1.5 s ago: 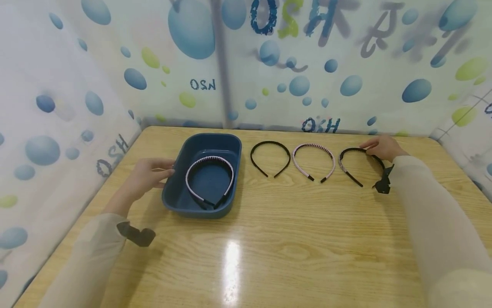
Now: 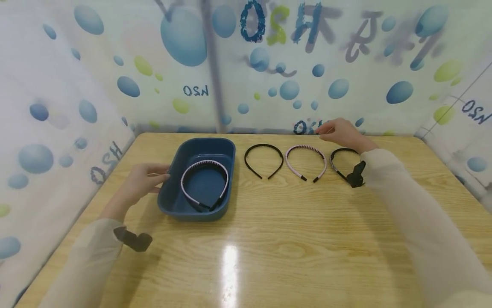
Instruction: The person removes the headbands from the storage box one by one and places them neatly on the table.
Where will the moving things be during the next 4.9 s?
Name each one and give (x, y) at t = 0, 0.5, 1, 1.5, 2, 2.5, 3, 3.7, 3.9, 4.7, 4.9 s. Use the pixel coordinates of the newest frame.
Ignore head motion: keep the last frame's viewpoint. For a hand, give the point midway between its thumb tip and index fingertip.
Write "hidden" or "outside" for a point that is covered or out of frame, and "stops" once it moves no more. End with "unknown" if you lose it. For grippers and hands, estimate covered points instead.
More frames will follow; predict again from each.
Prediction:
right hand: (314, 135) (288, 134) (265, 136) (243, 143) (225, 151) (211, 156) (203, 159) (200, 161) (200, 161) (205, 162) (206, 162)

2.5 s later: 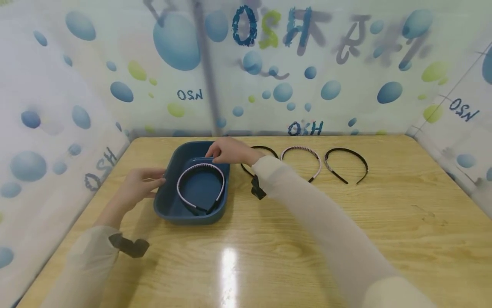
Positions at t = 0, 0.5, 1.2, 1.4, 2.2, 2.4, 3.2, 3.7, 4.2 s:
right hand: (206, 159) (199, 162) (196, 164) (195, 165) (201, 165) (202, 165) (198, 162) (196, 160) (193, 158)

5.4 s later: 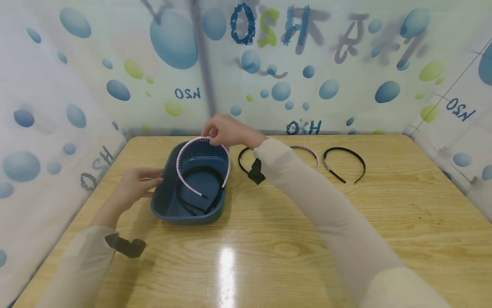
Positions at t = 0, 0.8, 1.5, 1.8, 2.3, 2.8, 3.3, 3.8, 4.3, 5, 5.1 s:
pink toothed headband: (203, 165) (230, 160) (249, 174) (253, 179) (255, 187) (259, 198) (258, 204) (256, 206) stops
right hand: (202, 139) (231, 136) (252, 149) (256, 155) (258, 163) (262, 174) (262, 182) (260, 184) (259, 185) (248, 174) (244, 172)

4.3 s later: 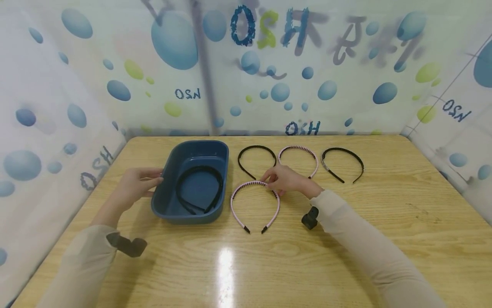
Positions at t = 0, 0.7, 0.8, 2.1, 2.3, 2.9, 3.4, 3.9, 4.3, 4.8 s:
right hand: (259, 184) (248, 174) (244, 172) (193, 162) (192, 163) (189, 163) (189, 163) (195, 165) (198, 166) (200, 165)

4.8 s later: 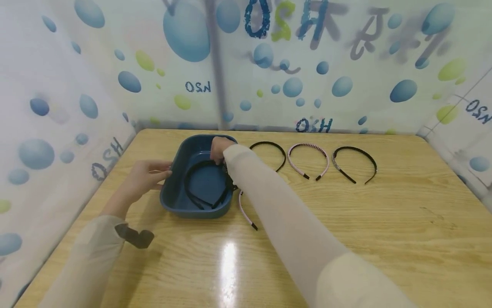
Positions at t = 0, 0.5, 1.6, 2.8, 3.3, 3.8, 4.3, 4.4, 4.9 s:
thin black toothed headband: (208, 182) (208, 182) (207, 178) (215, 163) (227, 157) (239, 159) (262, 160) (265, 161) (286, 166)
right hand: (208, 160) (210, 160) (208, 156) (214, 136) (228, 130) (243, 131) (265, 134) (270, 135) (292, 142)

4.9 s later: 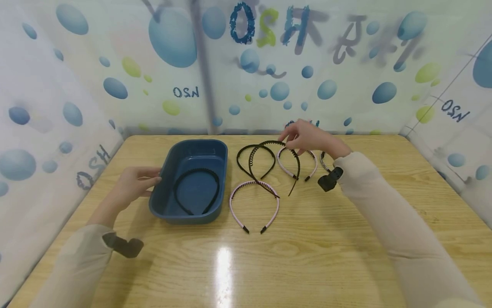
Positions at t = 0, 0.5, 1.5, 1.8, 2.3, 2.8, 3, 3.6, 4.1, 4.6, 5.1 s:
thin black toothed headband: (274, 168) (291, 176) (308, 196) (308, 201) (308, 206) stops
right hand: (279, 144) (296, 154) (314, 174) (313, 178) (313, 183) (312, 184) (312, 184) (312, 184) (307, 177) (283, 167) (251, 164)

